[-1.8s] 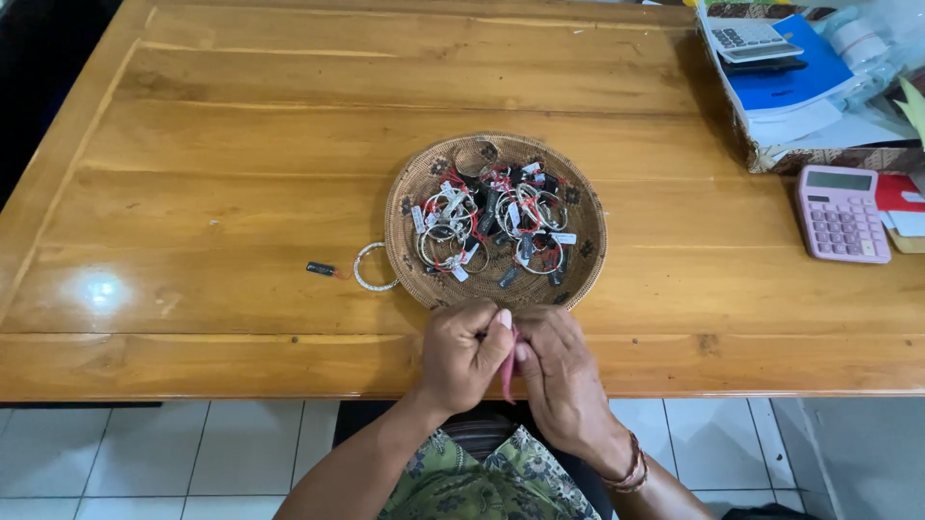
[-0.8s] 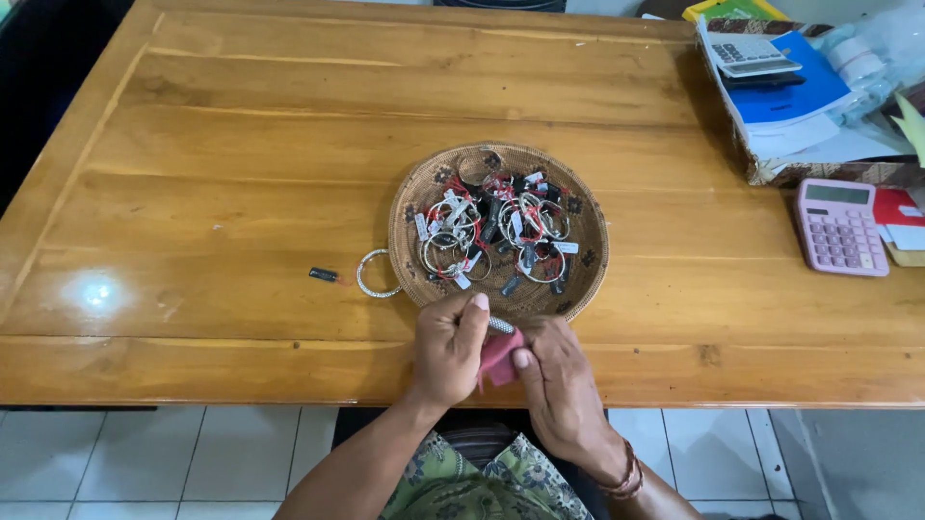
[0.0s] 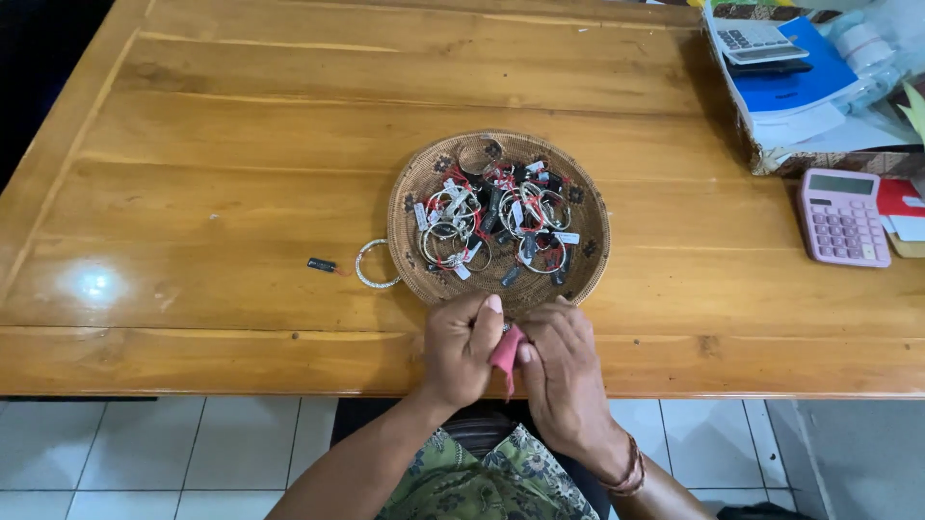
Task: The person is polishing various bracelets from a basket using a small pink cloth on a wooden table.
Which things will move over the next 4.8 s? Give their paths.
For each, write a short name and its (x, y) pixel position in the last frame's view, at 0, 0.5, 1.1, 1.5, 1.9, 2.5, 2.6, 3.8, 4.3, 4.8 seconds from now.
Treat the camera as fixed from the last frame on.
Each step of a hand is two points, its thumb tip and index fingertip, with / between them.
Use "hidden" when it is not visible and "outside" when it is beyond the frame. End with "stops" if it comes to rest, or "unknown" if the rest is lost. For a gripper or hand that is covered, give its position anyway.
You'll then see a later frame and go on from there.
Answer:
small pink cloth: (507, 351) (509, 336) (502, 336) (565, 308) (530, 337) (528, 362) (528, 366) (519, 352) (507, 361) (478, 360)
textured silver cuff bracelet: (506, 328) (509, 320) (503, 317) (530, 304) (510, 340) hidden hidden (507, 332) hidden hidden
left hand: (499, 301)/(490, 346) (495, 294)/(492, 343) (491, 290)/(480, 339) (490, 306)/(516, 333) (493, 319)/(490, 352) (522, 343)/(533, 370) (519, 348)/(522, 371) (481, 325)/(490, 360) (476, 326)/(482, 362) (480, 336)/(488, 371)
right hand: (526, 346)/(517, 337) (523, 338)/(523, 335) (523, 336)/(522, 355) (575, 304)/(536, 306) (551, 327)/(540, 344) (539, 343)/(538, 373) (541, 349)/(528, 376) (545, 343)/(522, 346) (521, 347)/(512, 372) (496, 353)/(502, 372)

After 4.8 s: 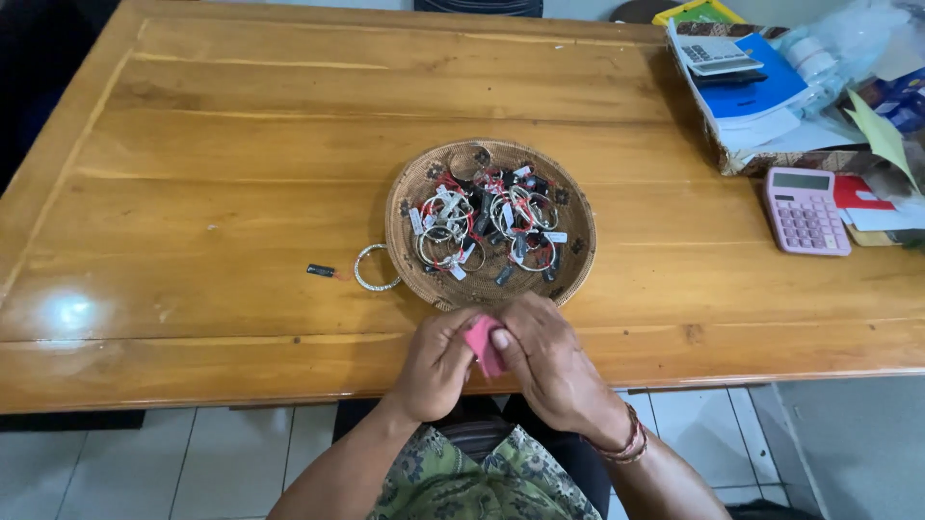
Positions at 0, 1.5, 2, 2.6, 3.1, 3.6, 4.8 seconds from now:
small pink cloth: (484, 344) (479, 236) (491, 243) (493, 258) (495, 254) (496, 239) (493, 245)
textured silver cuff bracelet: hidden (482, 258) (480, 239) (487, 263) (480, 249) (472, 235) (473, 225)
left hand: (484, 325)/(493, 359) (469, 215)/(465, 252) (455, 216)/(465, 256) (474, 235)/(490, 268) (467, 235)/(479, 270) (437, 222)/(447, 259) (440, 214)/(461, 231)
right hand: (502, 335)/(507, 356) (483, 231)/(485, 229) (498, 235)/(500, 244) (493, 239)/(490, 258) (501, 234)/(494, 254) (506, 224)/(495, 250) (508, 225)/(496, 253)

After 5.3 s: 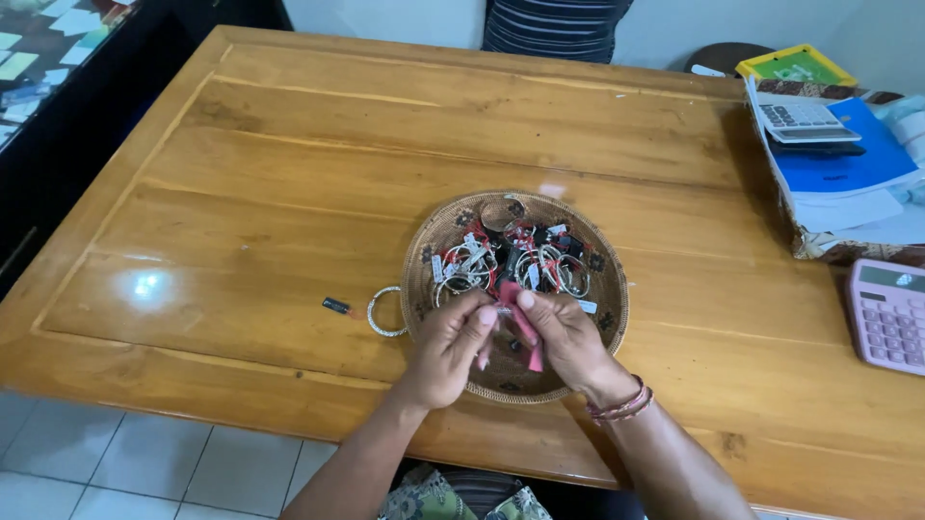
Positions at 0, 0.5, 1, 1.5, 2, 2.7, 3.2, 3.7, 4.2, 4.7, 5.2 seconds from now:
small pink cloth: (520, 321) (503, 331) (510, 325) (516, 315) (508, 317) (521, 325) (509, 323) (506, 309) (513, 306) (528, 302) (532, 312)
textured silver cuff bracelet: (502, 315) (493, 316) (497, 326) (517, 334) (504, 328) (513, 316) (495, 298) (491, 299) (496, 275) (467, 275) (506, 303)
left hand: (483, 313)/(500, 330) (484, 305)/(490, 324) (487, 304)/(493, 325) (500, 298)/(507, 325) (481, 287)/(493, 317) (504, 302)/(506, 323) (479, 276)/(492, 301) (469, 277)/(483, 303) (463, 261)/(452, 236) (441, 271)/(458, 295) (509, 298)/(510, 246)
right hand: (526, 294)/(523, 339) (511, 315)/(495, 342) (510, 314)/(503, 346) (528, 311)/(498, 309) (520, 308)/(517, 305) (517, 299)/(525, 344) (524, 306)/(504, 328) (519, 302)/(511, 333) (522, 305)/(510, 317) (541, 299)/(526, 305) (522, 301)/(519, 311)

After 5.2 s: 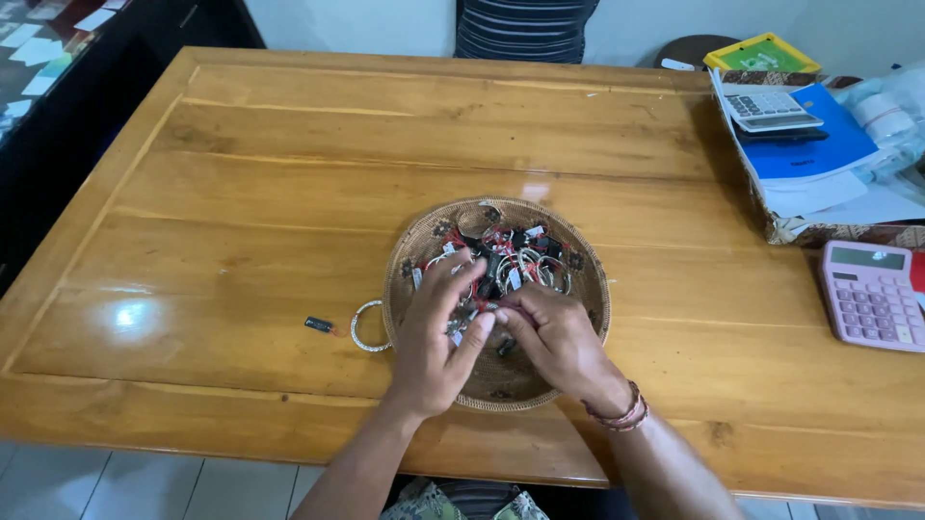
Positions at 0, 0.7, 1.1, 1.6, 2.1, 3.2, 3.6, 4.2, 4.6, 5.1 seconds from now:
small pink cloth: (511, 318) (517, 332) (529, 295) (493, 295) (485, 302) (480, 314) (498, 303) (490, 328) (498, 331) (497, 308)
textured silver cuff bracelet: (484, 312) (491, 322) (478, 314) (467, 316) (469, 321) (485, 337) (483, 317) (486, 340) (494, 348) (500, 357)
left hand: (485, 308)/(483, 255) (483, 310)/(488, 309) (448, 303)/(469, 309) (450, 293)/(469, 307) (441, 284)/(466, 308) (477, 297)/(484, 319) (461, 287)/(478, 306) (478, 304)/(485, 322) (473, 306)/(486, 328) (506, 317)/(507, 331)
right hand: (500, 309)/(499, 318) (511, 299)/(505, 318) (547, 275)/(512, 278) (510, 304)/(515, 301) (496, 309)/(492, 301) (490, 314)/(490, 343) (493, 313)/(481, 322) (488, 314)/(472, 314) (491, 313)/(489, 337) (493, 306)/(503, 330)

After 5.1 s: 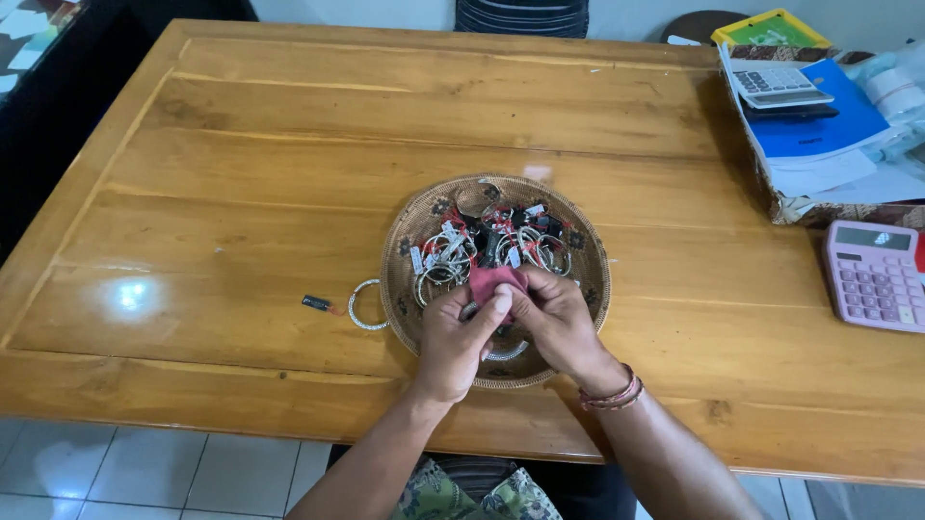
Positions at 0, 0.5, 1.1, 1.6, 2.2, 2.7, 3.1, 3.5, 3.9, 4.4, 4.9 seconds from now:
small pink cloth: (496, 286) (478, 291) (504, 315) (502, 316) (505, 313) (490, 303) (494, 302) (498, 305) (504, 311) (509, 310) (503, 294)
textured silver cuff bracelet: (499, 335) (489, 327) (502, 338) (499, 338) (500, 328) (504, 338) (504, 332) (503, 347) (514, 359) (521, 364) (507, 341)
left hand: (505, 295)/(506, 310) (485, 288)/(493, 301) (479, 288)/(499, 321) (485, 294)/(502, 327) (479, 293)/(495, 325) (476, 287)/(495, 312) (483, 284)/(501, 308) (483, 280)/(485, 312) (491, 292)/(492, 323) (494, 292)/(505, 324) (487, 296)/(490, 323)
right hand: (492, 284)/(502, 309) (492, 301)/(480, 310) (507, 286)/(501, 326) (499, 287)/(487, 320) (515, 276)/(515, 317) (505, 297)/(497, 293) (503, 291)/(496, 316) (510, 296)/(508, 324) (523, 293)/(512, 326) (533, 311)/(519, 331) (504, 304)/(490, 289)

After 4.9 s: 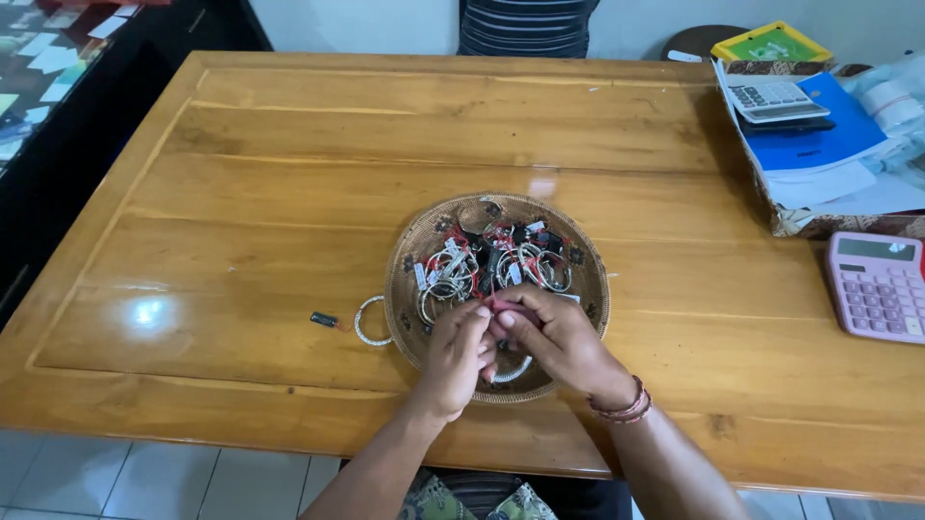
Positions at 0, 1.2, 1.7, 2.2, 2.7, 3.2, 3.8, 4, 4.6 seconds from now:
small pink cloth: (502, 309) (496, 303) (502, 333) (479, 341) (499, 371) (490, 390) (482, 364) (484, 372) (485, 387)
textured silver cuff bracelet: (506, 355) (488, 338) (487, 361) (472, 367) (485, 371) (462, 377) (458, 367) (460, 371) (475, 367)
left hand: (487, 311)/(490, 338) (473, 313)/(488, 321) (491, 330)/(493, 327) (469, 319)/(476, 321) (485, 330)/(491, 342) (478, 350)/(478, 362) (463, 325)/(462, 340) (466, 335)/(464, 352) (476, 355)/(478, 363)
right hand: (502, 319)/(489, 305) (492, 344)/(513, 282) (529, 312)/(510, 327) (504, 355)/(481, 348) (513, 332)/(493, 371) (510, 376)/(502, 401) (503, 370)/(503, 335) (494, 372)/(486, 375) (506, 374)/(486, 381)

